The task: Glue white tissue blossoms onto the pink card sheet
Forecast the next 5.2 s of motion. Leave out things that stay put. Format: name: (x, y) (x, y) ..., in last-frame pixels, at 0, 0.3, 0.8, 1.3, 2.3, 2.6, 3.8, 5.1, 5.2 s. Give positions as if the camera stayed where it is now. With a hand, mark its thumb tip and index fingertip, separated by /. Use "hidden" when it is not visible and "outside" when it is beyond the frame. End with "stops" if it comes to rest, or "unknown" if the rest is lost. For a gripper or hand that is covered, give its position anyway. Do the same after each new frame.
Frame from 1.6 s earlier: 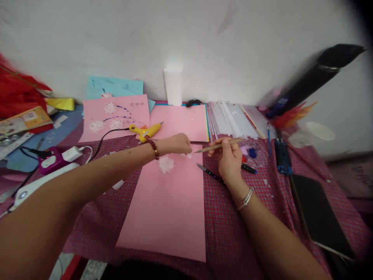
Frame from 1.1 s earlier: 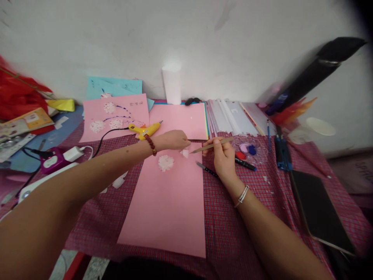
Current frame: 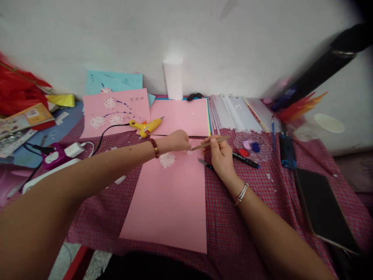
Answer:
thin wooden stick: (210, 143) (207, 144) (206, 142) (216, 142) (217, 143) (220, 142) (196, 150) (188, 139) (187, 140)
small white tissue piece: hidden hidden hidden hidden (111, 155) (106, 154) (179, 149) stops
left hand: (189, 149)/(185, 150) (191, 141)/(181, 145) (143, 143)/(137, 148) (110, 164)/(115, 163) (115, 157)/(116, 160) (106, 150)/(107, 154) (176, 143)/(175, 149) (177, 149)/(178, 153) (177, 149)/(178, 153)
right hand: (212, 138)/(205, 142) (210, 138)/(203, 143) (212, 137)/(208, 140) (220, 137)/(215, 139) (218, 139)/(214, 140) (221, 138)/(215, 140) (197, 149)/(191, 149) (186, 136)/(184, 140) (184, 136)/(183, 141)

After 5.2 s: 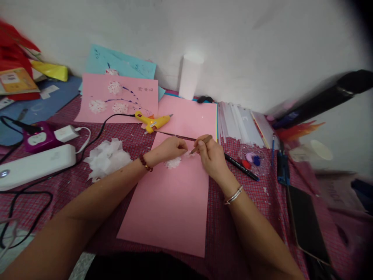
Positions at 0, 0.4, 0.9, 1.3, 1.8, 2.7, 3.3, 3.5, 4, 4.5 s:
thin wooden stick: (201, 145) (200, 145) (208, 143) (204, 145) (201, 146) (207, 145) stops
small white tissue piece: hidden hidden hidden hidden hidden hidden hidden (102, 167) (98, 163) (134, 161)
left hand: (185, 151)/(184, 155) (188, 156)/(187, 153) (189, 152)/(186, 155) (186, 147)/(185, 151) (187, 150)/(188, 155) (128, 122)/(118, 132) (107, 173)/(99, 174) (104, 167)/(102, 170) (99, 168)/(96, 165) (128, 160)/(135, 160)
right hand: (199, 141)/(196, 146) (198, 140)/(195, 145) (211, 138)/(204, 143) (205, 140)/(200, 145) (201, 144)/(197, 147) (205, 141)/(202, 145) stops

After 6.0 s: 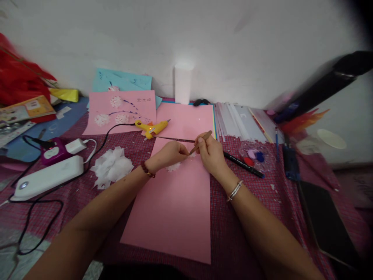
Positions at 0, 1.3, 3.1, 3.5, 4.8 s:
thin wooden stick: (199, 144) (195, 145) (220, 139) hidden (223, 158)
small white tissue piece: hidden hidden hidden (105, 160) (127, 158)
left hand: (186, 156)/(185, 160) (181, 159)/(182, 158) (106, 179)/(118, 175) (103, 164)/(106, 168) (124, 156)/(124, 158)
right hand: (199, 138)/(195, 144) (192, 141)/(190, 146) (228, 129)/(226, 134) unknown

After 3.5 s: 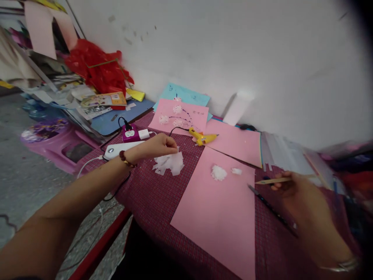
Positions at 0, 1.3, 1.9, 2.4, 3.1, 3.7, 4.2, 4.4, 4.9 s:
thin wooden stick: hidden (277, 183) (276, 183) (278, 184) (279, 182) (288, 183) (282, 180) (277, 180) (273, 179)
small white tissue piece: (177, 149) (182, 153) (183, 157) (188, 148) (236, 170) (237, 171) (236, 174) (234, 175) (233, 170)
left hand: (176, 152)/(174, 156) (185, 152)/(183, 153) (190, 156)/(185, 159) (198, 147)/(195, 149) (246, 170)/(244, 172) (250, 171)/(248, 174) (247, 173)/(243, 174) (245, 172)/(241, 174) (245, 168)/(247, 163)

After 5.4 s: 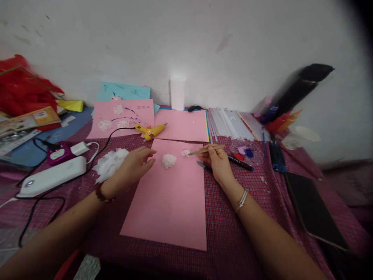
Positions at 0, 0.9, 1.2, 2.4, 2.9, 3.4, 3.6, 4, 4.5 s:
small white tissue piece: (140, 166) (140, 165) (146, 155) (188, 153) stops
left hand: (154, 158)/(156, 152) (139, 171)/(137, 174) (144, 157)/(144, 161) (185, 154)/(182, 157) (185, 155)/(182, 156) (184, 149)/(180, 153) (184, 153)/(180, 156) (185, 155)/(182, 157) (184, 154)/(186, 155)
right hand: (208, 145)/(205, 148) (211, 149)/(207, 150) (205, 152)/(199, 152) (211, 149)/(204, 150) (207, 150)/(200, 151) (211, 149)/(205, 148) (210, 149)/(202, 149) (209, 150)/(202, 150) (200, 152)/(195, 153)

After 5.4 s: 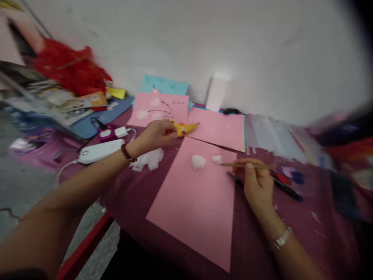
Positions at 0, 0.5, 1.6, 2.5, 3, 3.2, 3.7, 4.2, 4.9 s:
thin wooden stick: (246, 165) (247, 164) (244, 164) (246, 164) (244, 160) (246, 162) (245, 160) (246, 159) (251, 159)
small white tissue piece: hidden hidden (155, 164) (197, 154) (216, 157) (213, 157) (211, 155) (220, 163) (216, 156)
left hand: (174, 134)/(175, 135) (149, 170)/(146, 170) (155, 170)/(159, 163) (200, 152)/(196, 159) (216, 157)/(210, 160) (215, 154)/(213, 160) (211, 156)/(213, 151) (217, 164)/(216, 167) (209, 150)/(211, 152)
right hand: (247, 163)/(239, 161) (244, 162)/(238, 162) (246, 162)/(240, 161) (251, 161)/(242, 161) (247, 160)/(238, 158) (250, 160)/(241, 159) (251, 158)/(244, 158) (252, 156)/(245, 157) (260, 153)/(255, 159)

